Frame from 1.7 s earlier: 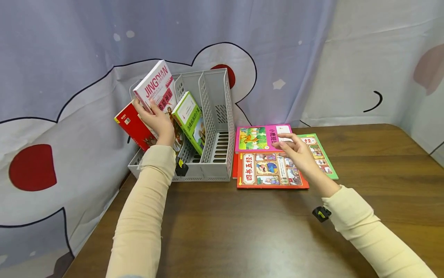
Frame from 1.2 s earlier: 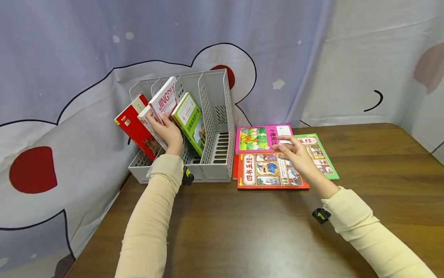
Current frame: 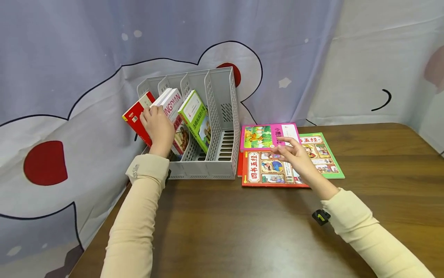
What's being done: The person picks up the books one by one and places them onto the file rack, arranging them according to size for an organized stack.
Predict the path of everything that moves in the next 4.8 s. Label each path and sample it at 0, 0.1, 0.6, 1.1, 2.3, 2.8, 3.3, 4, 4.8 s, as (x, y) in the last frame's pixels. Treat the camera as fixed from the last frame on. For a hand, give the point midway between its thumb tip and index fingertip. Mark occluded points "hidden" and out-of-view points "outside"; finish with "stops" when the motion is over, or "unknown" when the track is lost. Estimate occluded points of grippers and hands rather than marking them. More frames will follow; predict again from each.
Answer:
red illustrated Chinese classics book: (276, 169) (276, 169) (276, 169) (276, 169) (276, 169) (276, 167) (280, 165) (286, 152) (272, 112)
left hand: (162, 113) (163, 113) (167, 112) (246, 121) (250, 164) (249, 160) (248, 151) (258, 138) (244, 109)
right hand: (273, 142) (273, 142) (278, 144) (280, 147) (291, 158) (292, 158) unknown

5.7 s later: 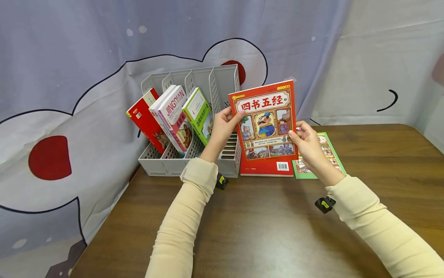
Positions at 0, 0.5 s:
red illustrated Chinese classics book: (265, 122) (241, 97)
left hand: (242, 111) (216, 85)

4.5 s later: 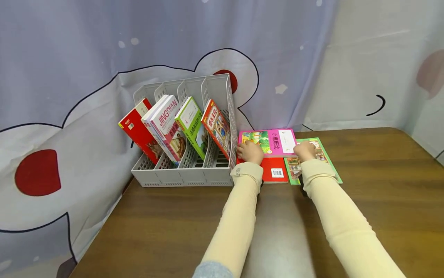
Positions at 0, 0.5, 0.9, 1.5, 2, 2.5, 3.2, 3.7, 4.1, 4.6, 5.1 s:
pink Bambi book: (268, 143) (269, 144) (269, 144) (272, 130) (282, 114) (282, 114) (261, 108) (254, 115) (253, 124) (248, 134) (246, 131)
left hand: (248, 144) (248, 147) (249, 147) (253, 135) (259, 106) (265, 118) (247, 116) (240, 121) (237, 126) (221, 112) (218, 108)

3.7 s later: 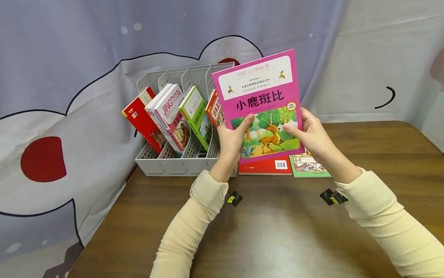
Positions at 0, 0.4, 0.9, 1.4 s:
pink Bambi book: (261, 106) (259, 115) (255, 125) (252, 122)
left hand: (246, 112) (243, 117) (227, 103) (223, 99)
right hand: (279, 118) (278, 124) (274, 131) (272, 130)

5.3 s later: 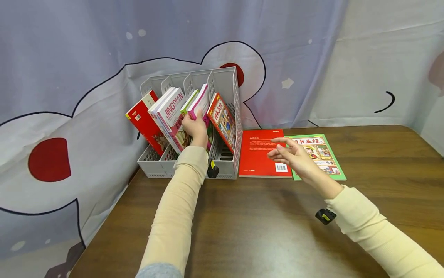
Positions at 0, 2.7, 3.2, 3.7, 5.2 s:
green illustrated Chinese classics book: (316, 156) (316, 156) (314, 148) (311, 136) (264, 112)
left hand: (197, 114) (296, 152) unknown
right hand: (269, 144) (322, 151) unknown

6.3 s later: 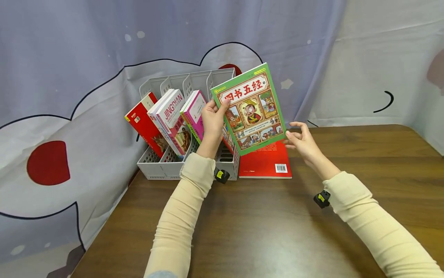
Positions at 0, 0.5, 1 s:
green illustrated Chinese classics book: (250, 110) (226, 80) (198, 54)
left hand: (227, 98) (203, 79) (178, 63)
right hand: (283, 129) (281, 145) (278, 147)

